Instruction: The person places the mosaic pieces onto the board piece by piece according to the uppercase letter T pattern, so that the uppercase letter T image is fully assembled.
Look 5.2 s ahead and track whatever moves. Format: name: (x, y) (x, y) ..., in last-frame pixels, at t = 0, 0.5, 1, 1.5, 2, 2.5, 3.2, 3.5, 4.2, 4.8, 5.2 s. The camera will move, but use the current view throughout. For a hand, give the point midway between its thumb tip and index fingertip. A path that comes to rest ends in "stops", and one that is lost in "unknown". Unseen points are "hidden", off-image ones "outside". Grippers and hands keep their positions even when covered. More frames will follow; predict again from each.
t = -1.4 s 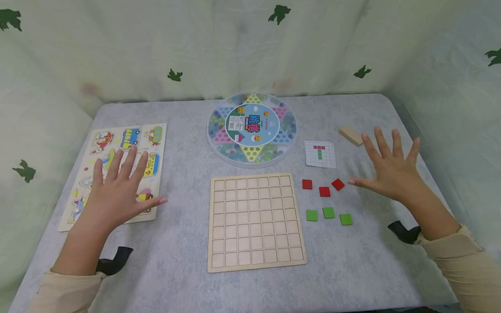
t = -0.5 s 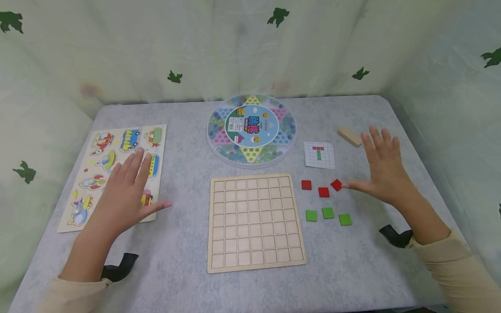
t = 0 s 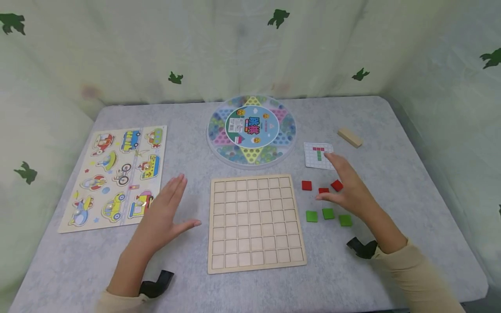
red square mosaic tile: (307, 185) (307, 185) (307, 185) (307, 185) (307, 185) (309, 179) (248, 188) (243, 194) stops
left hand: (186, 201) (203, 211) (206, 213) stops
right hand: (313, 176) (301, 187) (298, 189) (298, 186) (299, 186) (301, 181) (241, 189) (235, 193) (234, 195) (263, 192) (300, 192)

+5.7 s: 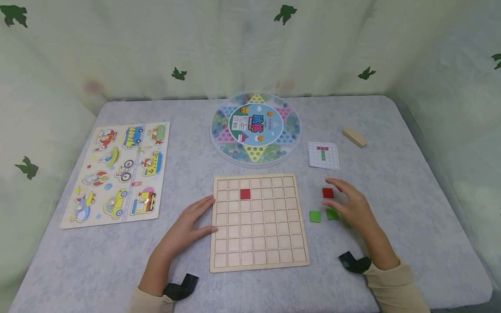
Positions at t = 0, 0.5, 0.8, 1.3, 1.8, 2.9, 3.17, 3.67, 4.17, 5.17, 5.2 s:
red square mosaic tile: (328, 193) (328, 193) (328, 193) (328, 194) (304, 180) (256, 193) stops
right hand: (317, 193) (320, 194) (320, 194) (321, 196) (298, 184) (248, 194) (249, 192) (285, 182) (321, 181) (328, 184) (328, 184)

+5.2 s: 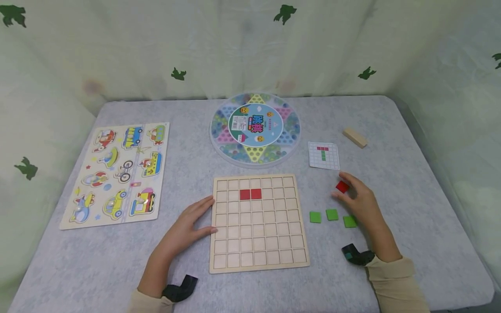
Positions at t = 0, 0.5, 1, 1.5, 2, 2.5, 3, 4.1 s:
red square mosaic tile: (342, 187) (342, 186) (337, 183) (287, 181) (271, 191) stops
right hand: (328, 185) (332, 185) (327, 183) (279, 182) (261, 192) (261, 193) (277, 185) (311, 214)

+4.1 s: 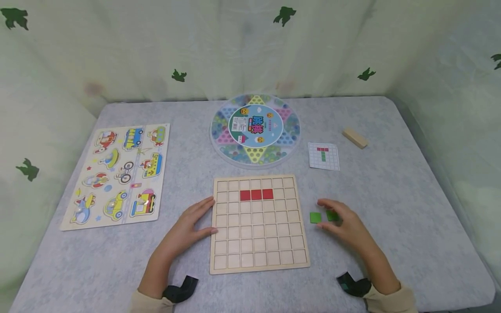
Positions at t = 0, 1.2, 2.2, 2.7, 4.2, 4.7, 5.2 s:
green square mosaic tile: (315, 217) (308, 206) (259, 205) stops
right hand: (311, 214) (301, 209) (251, 206) (250, 207) (318, 211) (320, 213) (322, 214)

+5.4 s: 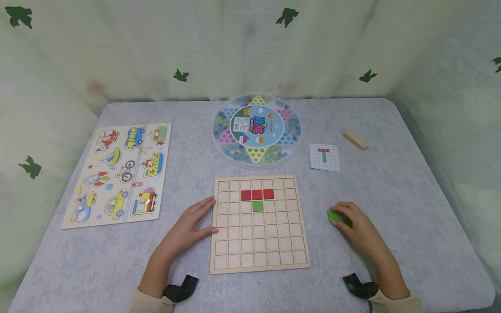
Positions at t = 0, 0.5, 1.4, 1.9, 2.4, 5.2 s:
green square mosaic tile: (333, 216) (317, 212) (263, 218) (258, 217) stops
right hand: (324, 217) (308, 215) (252, 220) (252, 219) (274, 219) unknown

